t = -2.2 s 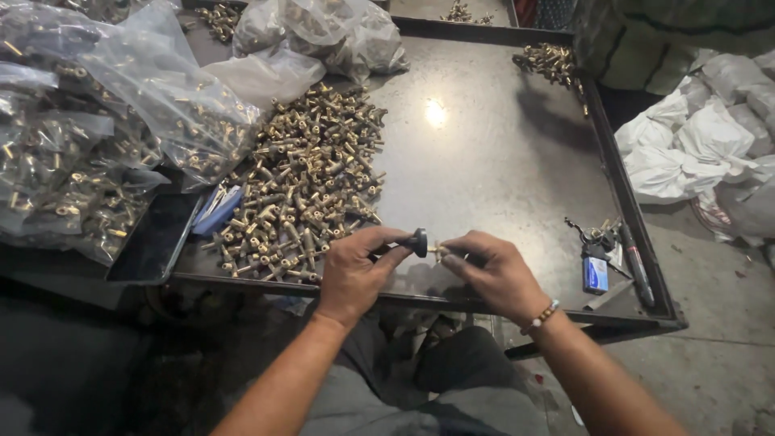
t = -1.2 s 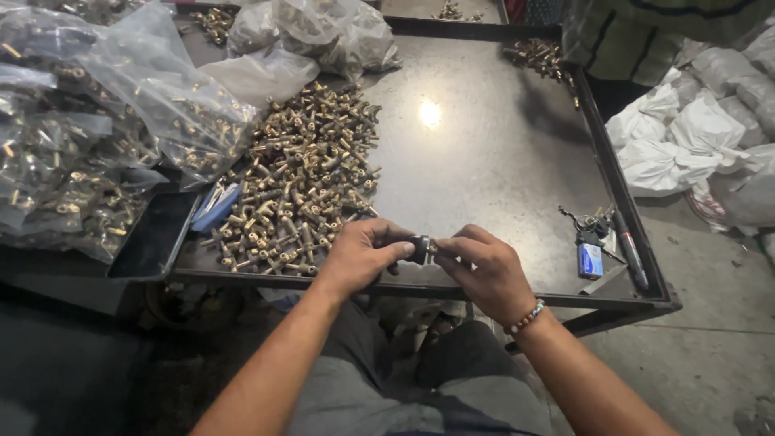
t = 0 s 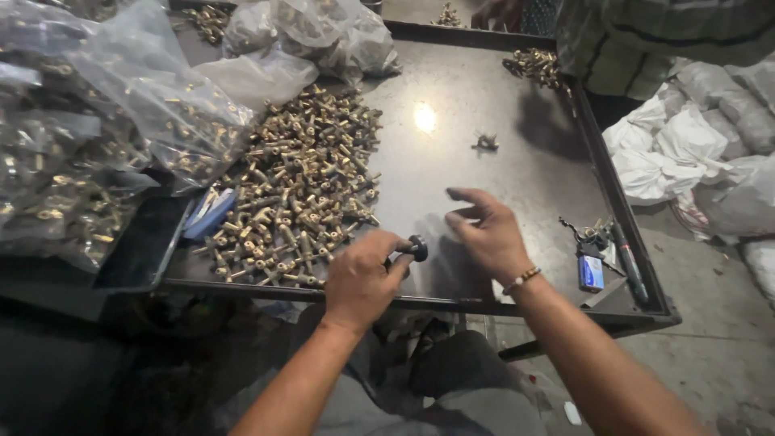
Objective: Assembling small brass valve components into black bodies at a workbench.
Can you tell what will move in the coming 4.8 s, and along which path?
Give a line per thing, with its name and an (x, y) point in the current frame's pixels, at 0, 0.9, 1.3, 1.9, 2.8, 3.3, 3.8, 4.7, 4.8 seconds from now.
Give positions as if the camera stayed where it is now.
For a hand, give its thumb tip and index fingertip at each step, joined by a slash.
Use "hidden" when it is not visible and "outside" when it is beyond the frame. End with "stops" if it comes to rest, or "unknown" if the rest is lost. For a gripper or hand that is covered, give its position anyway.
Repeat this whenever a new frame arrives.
small brass valve fitting: (486, 143) (451, 233) (437, 248) (432, 255) hidden hidden hidden hidden hidden
small brass valve fitting: hidden hidden hidden hidden (501, 147) (504, 165) (457, 235) (435, 254) (434, 258)
right hand: (448, 218)/(448, 191) (460, 236)/(452, 229) (447, 245)/(439, 251) (437, 257)/(430, 248) (446, 221)/(454, 185) (507, 170)/(506, 153) (456, 247)/(460, 231) (439, 258)/(431, 253) (443, 249)/(439, 255)

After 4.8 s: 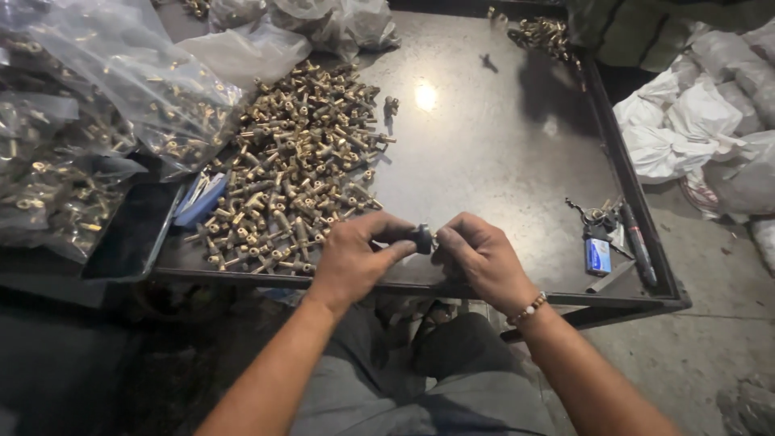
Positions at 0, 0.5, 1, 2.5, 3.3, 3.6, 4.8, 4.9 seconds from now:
black round-headed hand tool: (423, 239) (412, 225) (409, 227) (418, 238) (410, 227) (411, 227) (426, 242) (426, 239)
small brass valve fitting: hidden (457, 131) (462, 137) (433, 240) hidden hidden hidden hidden
small brass valve fitting: hidden hidden hidden hidden (490, 144) (489, 151) (441, 243) (439, 240)
left hand: (414, 249)/(415, 237) (403, 238)/(396, 225) (402, 238)/(396, 228) (407, 245)/(404, 232) (402, 241)/(400, 231) (401, 239)/(399, 229) (418, 249)/(415, 234) (414, 245)/(415, 232)
right hand: (445, 232)/(441, 238) (433, 171)/(431, 146) (459, 147)/(475, 141) (440, 230)/(435, 248) (487, 152)/(506, 127) (484, 152)/(495, 144) (446, 233)/(440, 245) (445, 232)/(439, 241)

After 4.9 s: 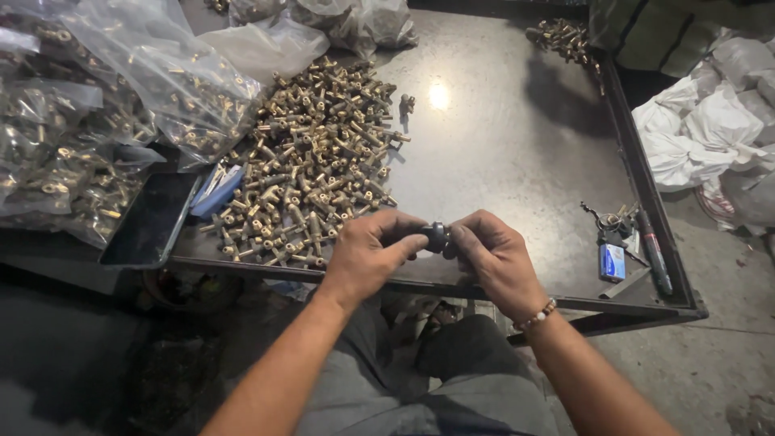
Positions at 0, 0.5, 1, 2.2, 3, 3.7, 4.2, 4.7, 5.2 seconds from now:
black round-headed hand tool: (436, 236) (423, 221) (421, 224) (431, 233) (430, 233) (424, 232) (426, 235) (427, 236) (430, 242)
small brass valve fitting: (448, 237) (480, 208) hidden hidden hidden hidden hidden hidden hidden
small brass valve fitting: hidden (458, 110) (458, 110) (450, 236) (466, 232) hidden hidden hidden hidden
left hand: (423, 242)/(424, 229) (416, 234)/(411, 221) (416, 235)/(410, 227) (418, 238)/(419, 224) (425, 246)/(423, 233) (416, 241)/(413, 234) stops
right hand: (455, 230)/(448, 238) (487, 202)/(472, 219) (473, 137)/(484, 110) (453, 242)/(449, 233) (470, 229)/(462, 229) (467, 226)/(472, 194) (492, 230)/(491, 213) (482, 237)/(481, 222) (481, 241)/(479, 225)

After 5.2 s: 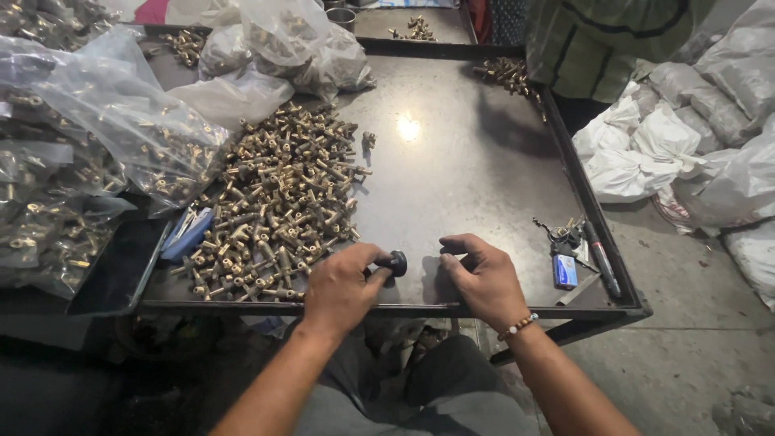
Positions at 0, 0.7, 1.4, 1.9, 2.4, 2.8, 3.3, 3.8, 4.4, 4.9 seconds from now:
black round-headed hand tool: (396, 263) (397, 224) (411, 152) (375, 139) (391, 191) (404, 237) (403, 241) (404, 234) stops
small brass valve fitting: hidden hidden hidden hidden hidden (459, 139) (459, 139) (421, 204) (420, 228) (417, 234)
left hand: (386, 269)/(382, 258) (389, 226)/(384, 223) (398, 150)/(403, 147) (366, 136)/(368, 131) (375, 182)/(379, 189) (397, 249)/(392, 241) (394, 254)/(402, 244) (391, 246)/(401, 236) (391, 233)/(387, 223) (390, 239)/(391, 230)
right hand: (443, 258)/(442, 243) (444, 260)/(446, 238) (444, 254)/(449, 233) (448, 250)/(454, 229) (449, 256)/(453, 234) (448, 241)/(455, 219) (454, 157)/(472, 140) (431, 209)/(428, 200) (432, 225)/(424, 232) (418, 235)/(412, 231)

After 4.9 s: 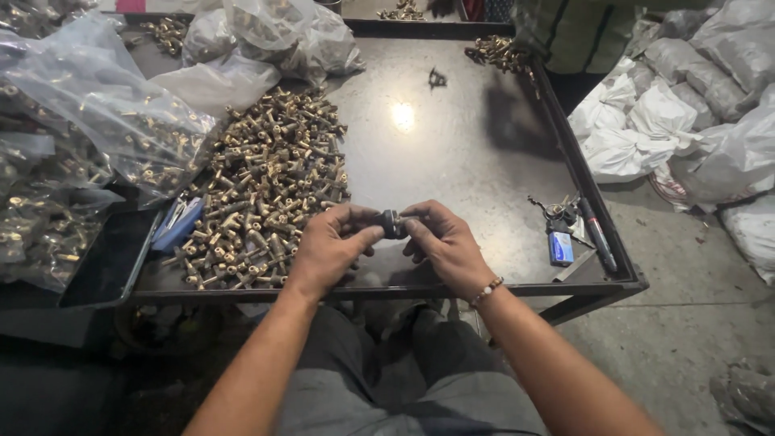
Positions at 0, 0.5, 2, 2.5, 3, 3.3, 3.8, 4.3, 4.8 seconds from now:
black round-headed hand tool: (390, 224) (364, 211) (372, 219) (376, 226) (367, 215) (374, 225) (368, 223) (375, 222) (374, 219)
small brass valve fitting: (403, 224) (400, 190) hidden hidden hidden hidden hidden hidden hidden
small brass valve fitting: (436, 79) (436, 79) (390, 221) (389, 227) (397, 169) hidden hidden hidden hidden
small brass valve fitting: hidden hidden hidden (432, 123) (432, 123) (432, 123) (409, 157) (395, 225) (391, 224)
left hand: (377, 230)/(378, 221) (361, 224)/(353, 212) (365, 226)/(361, 214) (368, 233)/(371, 225) (357, 222)/(347, 211) (362, 235)/(357, 225) (360, 232)/(357, 220) (361, 229)/(357, 217) (363, 224)/(360, 213)
right hand: (406, 225)/(400, 222) (404, 188)/(395, 196) (404, 228)/(395, 217) (399, 232)/(392, 221) (410, 173)/(407, 159) (428, 126)/(435, 96) (413, 159)/(415, 152) (409, 219)/(399, 224) (404, 219)/(396, 225)

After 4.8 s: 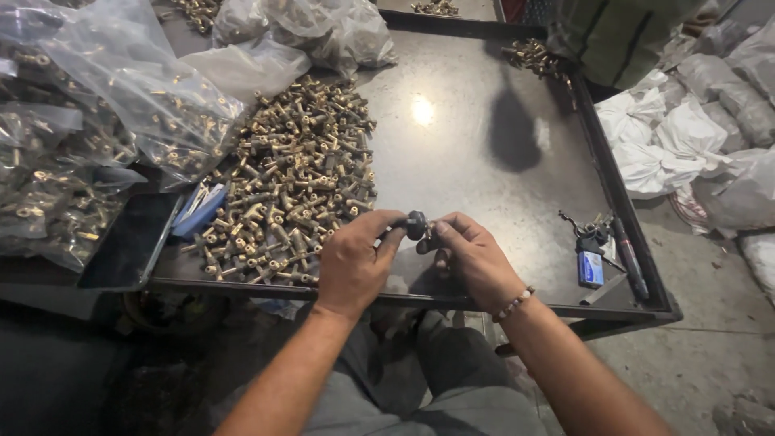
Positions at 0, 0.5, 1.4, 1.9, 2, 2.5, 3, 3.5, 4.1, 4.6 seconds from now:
black round-headed hand tool: (414, 225) (405, 230) (406, 230) (414, 230) (415, 233) (409, 236) (408, 227) (416, 241) (413, 242) (408, 228)
small brass valve fitting: hidden hidden (485, 203) (435, 238) (435, 237) (421, 235) (459, 208) hidden hidden hidden
small brass valve fitting: hidden hidden hidden hidden hidden hidden hidden (475, 151) (468, 181) (439, 227)
left hand: (402, 230)/(400, 218) (395, 231)/(399, 224) (399, 239)/(392, 229) (406, 239)/(400, 227) (406, 238)/(401, 226) (397, 237)/(403, 229) (403, 240)/(400, 229) (407, 248)/(412, 232) (406, 248)/(411, 233) (400, 235)/(398, 221)
right hand: (441, 225)/(431, 231) (426, 235)/(423, 228) (495, 204)/(469, 193) (443, 246)/(433, 237) (445, 245)/(436, 235) (437, 241)/(422, 226) (467, 204)/(462, 212) (458, 192)/(467, 160) (470, 182)/(480, 170) (451, 230)/(442, 221)

